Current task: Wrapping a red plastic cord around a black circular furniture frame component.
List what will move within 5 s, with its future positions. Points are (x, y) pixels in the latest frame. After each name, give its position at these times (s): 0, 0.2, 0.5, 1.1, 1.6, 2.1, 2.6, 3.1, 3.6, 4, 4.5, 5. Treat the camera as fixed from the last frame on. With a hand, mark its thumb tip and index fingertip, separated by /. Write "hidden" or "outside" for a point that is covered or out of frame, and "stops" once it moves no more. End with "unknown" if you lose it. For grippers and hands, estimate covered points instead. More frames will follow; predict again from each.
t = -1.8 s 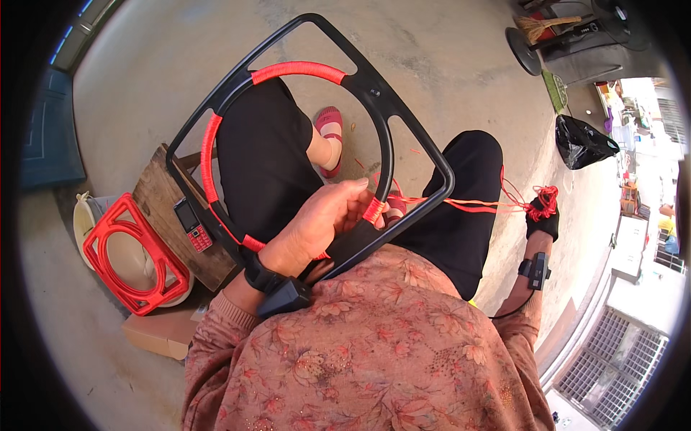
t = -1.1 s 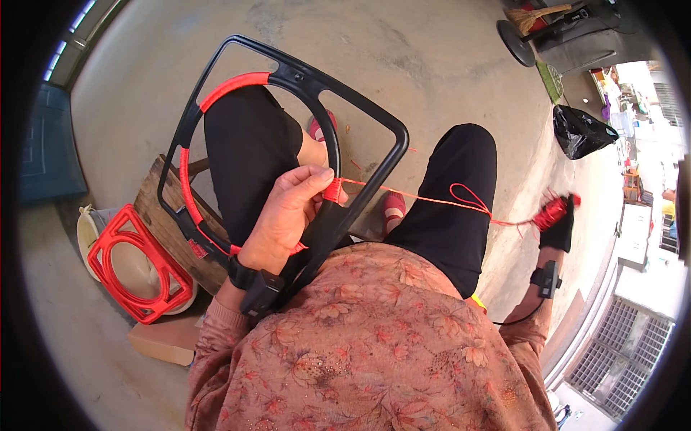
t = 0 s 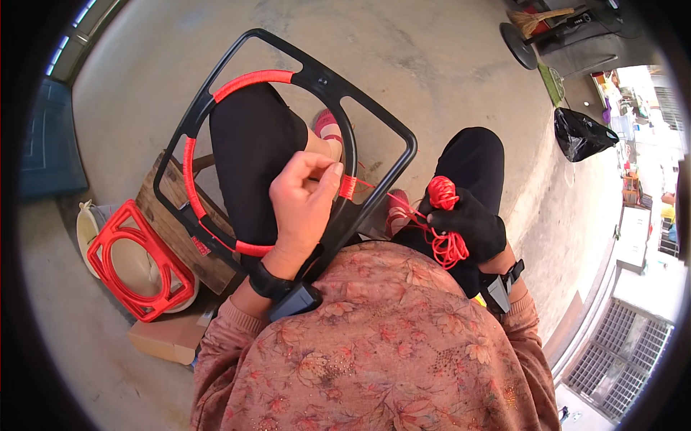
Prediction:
black square frame with cord-wrapped ring: (275, 162) (347, 157) stops
red cord bundle: (445, 219) (432, 218) (491, 183) (572, 239) (561, 207) (426, 203) (423, 205) (543, 157) (460, 154) (466, 183) (494, 162) (465, 239)
left hand: (344, 169)/(343, 171) (379, 208)/(386, 186) (371, 183)/(375, 189) (284, 138)/(298, 148) (326, 147)/(338, 147) (404, 193)/(407, 181) (417, 201)/(418, 190) (419, 205)/(424, 175) (437, 226)/(440, 204) (432, 212)/(427, 220) (434, 212)/(432, 219) (428, 199)/(433, 200)
right hand: (433, 213)/(426, 206) (414, 218)/(408, 212) (497, 172)/(491, 156) (590, 231)/(580, 224) (564, 191)/(561, 179) (421, 223)/(415, 197) (421, 228)/(425, 208) (546, 154)/(530, 140) (472, 149)/(442, 136) (475, 188)/(479, 168) (504, 176)/(505, 157) (480, 237)/(473, 221)

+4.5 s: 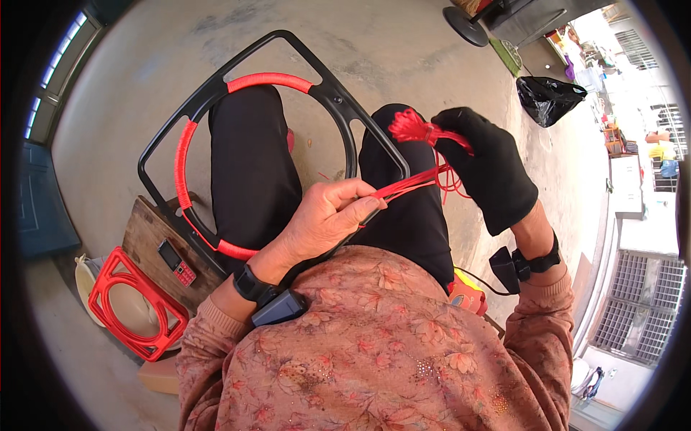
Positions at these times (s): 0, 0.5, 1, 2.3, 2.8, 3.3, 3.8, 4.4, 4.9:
red cord bundle: (429, 135) (417, 221) (391, 158) (423, 268) (392, 221) (392, 146) (423, 203) (415, 178) (450, 222)
left hand: (377, 199)/(379, 208) (368, 188)/(376, 189) (378, 192)/(375, 212) (385, 205)/(386, 216) (385, 201)/(389, 213) (384, 198)/(387, 211) (382, 198)/(386, 210) (377, 190)/(380, 203) (365, 179)/(376, 193)
right hand: (443, 146)/(439, 127) (432, 215)/(422, 201) (415, 177)/(414, 156) (435, 256)/(423, 231) (412, 212)/(407, 184) (421, 167)/(412, 151) (432, 185)/(424, 170) (438, 179)/(429, 161) (465, 210)/(460, 196)

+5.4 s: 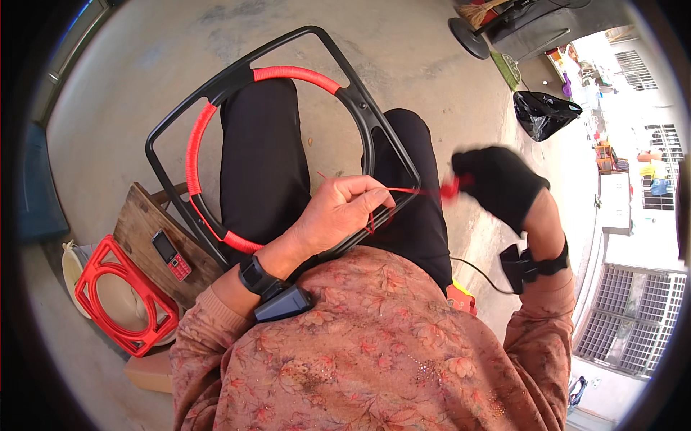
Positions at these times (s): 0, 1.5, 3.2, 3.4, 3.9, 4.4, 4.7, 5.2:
black square frame with cord-wrapped ring: (280, 156) (280, 156) (280, 156) (280, 156) (280, 156) (275, 159) (277, 160) (285, 172)
red cord bundle: (453, 189) (392, 224) (407, 226) (402, 208) (517, 172) (456, 171) (434, 159) (416, 154)
left hand: (387, 192)/(390, 209) (392, 198)/(393, 212) (387, 195)/(390, 209) (382, 188)/(389, 202) (370, 179)/(374, 179) (352, 193)/(351, 202) (357, 196)/(355, 205) (366, 200)/(368, 212)
right hand: (460, 192)/(461, 182) (415, 218)/(408, 202) (427, 246)/(402, 217) (412, 227)/(403, 184) (529, 160)/(504, 149) (465, 154)/(449, 145) (438, 144)/(425, 136) (415, 140)/(401, 134)

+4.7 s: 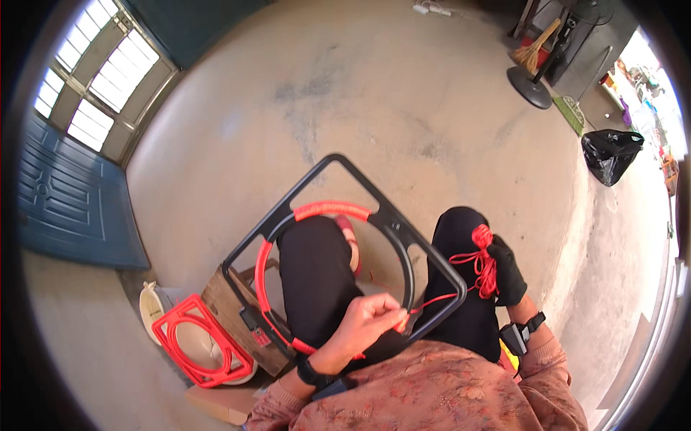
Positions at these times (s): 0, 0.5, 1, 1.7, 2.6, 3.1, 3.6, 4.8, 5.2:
black square frame with cord-wrapped ring: (337, 278) (341, 291) (326, 320) (320, 306) (326, 320) (328, 320) (333, 308) (330, 304) (326, 306)
red cord bundle: (485, 262) (469, 257) (455, 227) (473, 218) (519, 204) (468, 287) (411, 317) (543, 260) (538, 248)
left hand: (402, 312)/(400, 319) (407, 318)/(408, 327) (428, 338)/(421, 339) (423, 319)/(420, 317) (422, 331)/(422, 332) (419, 339)/(420, 346) (409, 320)/(412, 338) (409, 313)/(414, 321) (410, 322)/(416, 328)
right hand: (489, 247)/(478, 237) (467, 244)/(456, 236) (443, 216)/(433, 213) (437, 210)/(428, 208) (515, 194)/(501, 191) (476, 291)/(463, 262) (409, 309)/(399, 287) (546, 228)/(534, 238) (540, 216)/(527, 223)

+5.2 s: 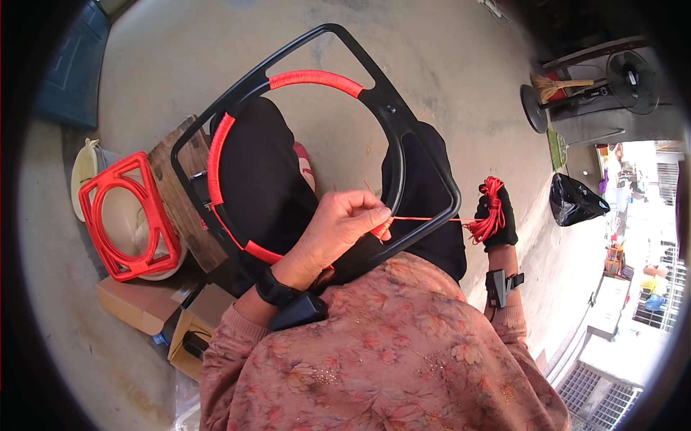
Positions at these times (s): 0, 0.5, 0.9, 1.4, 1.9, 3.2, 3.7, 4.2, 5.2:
black square frame with cord-wrapped ring: (308, 164) (300, 168) (303, 173) (307, 172) (302, 167) (299, 163) (294, 159) (285, 171) (322, 168)
red cord bundle: (490, 211) (438, 214) (429, 203) (385, 200) (381, 184) (457, 168) (421, 200) (457, 204) (441, 221)
small wooden stool: (191, 194) (191, 194) (191, 194) (191, 194) (191, 194) (191, 194) (191, 194) (191, 194) (206, 193)
left hand: (387, 210)/(387, 221) (386, 213)/(385, 227) (397, 211)/(392, 225) (385, 206)/(387, 218) (366, 191)/(381, 205) (374, 195)/(374, 214) (375, 192)/(377, 214) (382, 191)/(385, 208) (179, 197)/(186, 206)
right hand: (502, 186)/(488, 187) (461, 229)/(462, 206) (450, 225)/(448, 201) (395, 182)/(371, 162) (380, 145)/(365, 129) (446, 156)/(444, 155) (432, 196)/(423, 170) (454, 180)/(450, 164) (438, 230)/(435, 208)

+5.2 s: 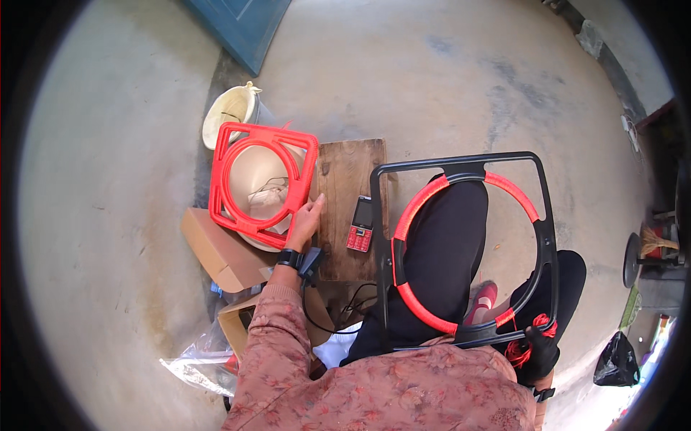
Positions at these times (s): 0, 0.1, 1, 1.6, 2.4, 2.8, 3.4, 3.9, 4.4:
small wooden stool: (351, 210) (350, 210) (355, 176) stops
left hand: (323, 197)/(321, 206) (326, 197)/(327, 203) (331, 158)/(334, 167) (314, 193)/(315, 196) (307, 191)/(285, 180) (315, 196)/(292, 186) (309, 195)/(293, 194) (282, 217)/(265, 210) (272, 215)/(264, 209)
right hand: (519, 346)/(530, 330) (518, 348)/(528, 332) (527, 347)/(529, 337) (524, 340)/(532, 325) (534, 326)/(532, 325) (535, 332)/(534, 335) (533, 338)/(538, 334) (531, 332)/(536, 323) (535, 327)/(538, 322)

